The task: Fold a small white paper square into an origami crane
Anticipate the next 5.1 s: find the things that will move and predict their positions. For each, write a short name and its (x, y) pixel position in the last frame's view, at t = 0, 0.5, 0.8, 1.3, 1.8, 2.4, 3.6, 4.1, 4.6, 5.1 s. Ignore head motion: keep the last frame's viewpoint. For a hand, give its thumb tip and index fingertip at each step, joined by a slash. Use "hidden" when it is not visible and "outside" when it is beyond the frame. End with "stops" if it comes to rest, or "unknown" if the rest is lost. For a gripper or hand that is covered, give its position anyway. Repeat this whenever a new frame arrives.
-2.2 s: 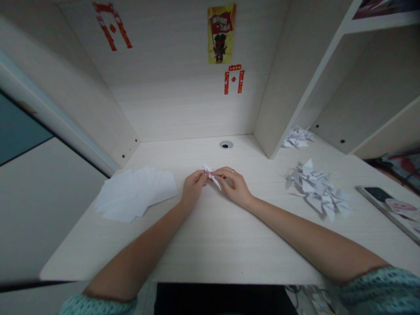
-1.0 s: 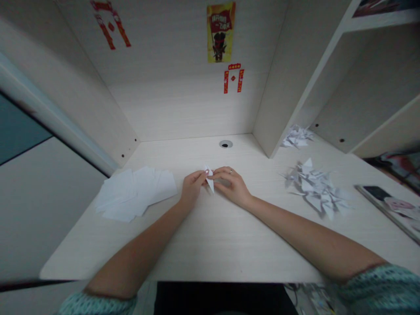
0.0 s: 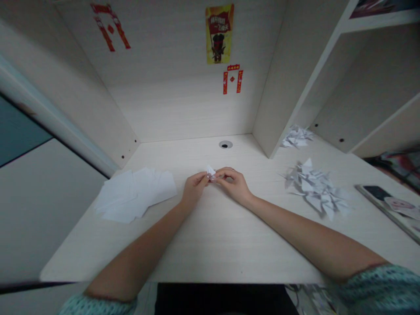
left hand: (212, 177)/(214, 175) (213, 178)/(215, 177) (214, 177)/(215, 176) (213, 173)/(212, 177) (211, 174)/(211, 179) (211, 174)/(213, 178) (205, 170)/(210, 173) (211, 174)/(212, 172) (212, 175)/(213, 171) (216, 180)/(214, 170)

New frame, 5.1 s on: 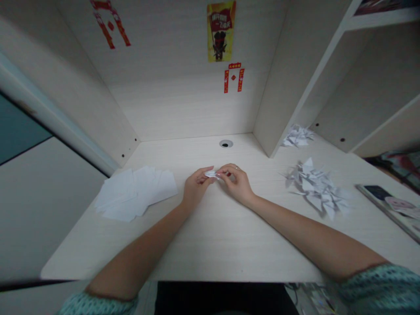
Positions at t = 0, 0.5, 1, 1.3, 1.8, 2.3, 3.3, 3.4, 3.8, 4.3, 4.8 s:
left hand: (216, 179)/(214, 169) (214, 178)/(210, 165) (217, 180)/(212, 174) (213, 177)/(211, 174) (213, 176)/(212, 176) (216, 178)/(215, 179) (215, 176)/(211, 183) stops
right hand: (219, 174)/(217, 175) (217, 176)/(214, 173) (216, 176)/(215, 176) (216, 175)/(215, 175) (216, 176)/(215, 176) (217, 175)/(215, 177) (223, 168)/(222, 171) (223, 168)/(222, 171) (221, 170)/(217, 168) (221, 170)/(220, 172) (227, 167)/(224, 169)

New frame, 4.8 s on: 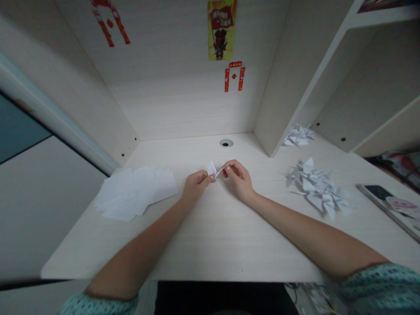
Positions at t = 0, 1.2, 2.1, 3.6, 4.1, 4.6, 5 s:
right hand: (227, 166)/(224, 168) (223, 170)/(219, 170) (221, 171)/(218, 168) (219, 172)/(219, 178) (220, 171)/(219, 176) (220, 171)/(220, 170) (219, 172)/(220, 172)

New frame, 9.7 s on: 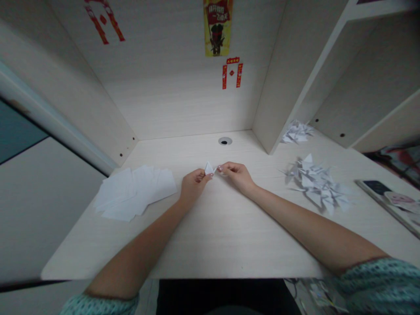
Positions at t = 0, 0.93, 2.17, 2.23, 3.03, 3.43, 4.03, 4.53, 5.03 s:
left hand: (212, 175)/(210, 180) (213, 176)/(210, 181) (214, 177)/(210, 183) (214, 177)/(210, 183) (214, 175)/(210, 183) (216, 180)/(213, 182) (208, 171)/(209, 171) stops
right hand: (219, 169)/(219, 172) (219, 168)/(220, 173) (218, 170)/(217, 170) (217, 170)/(217, 171) (217, 170)/(215, 167) (214, 175)/(215, 176) (214, 175)/(217, 179) (214, 176)/(217, 180) (213, 178)/(212, 175)

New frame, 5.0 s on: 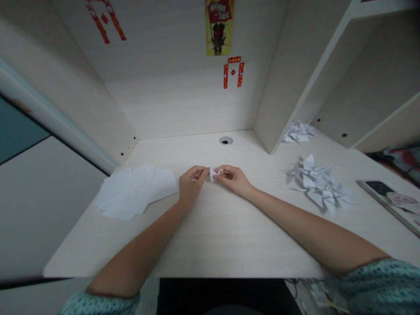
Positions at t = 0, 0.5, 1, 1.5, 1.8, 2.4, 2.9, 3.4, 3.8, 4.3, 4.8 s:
right hand: (213, 178)/(213, 175) (212, 180)/(212, 175) (214, 177)/(217, 180) (215, 174)/(220, 179) stops

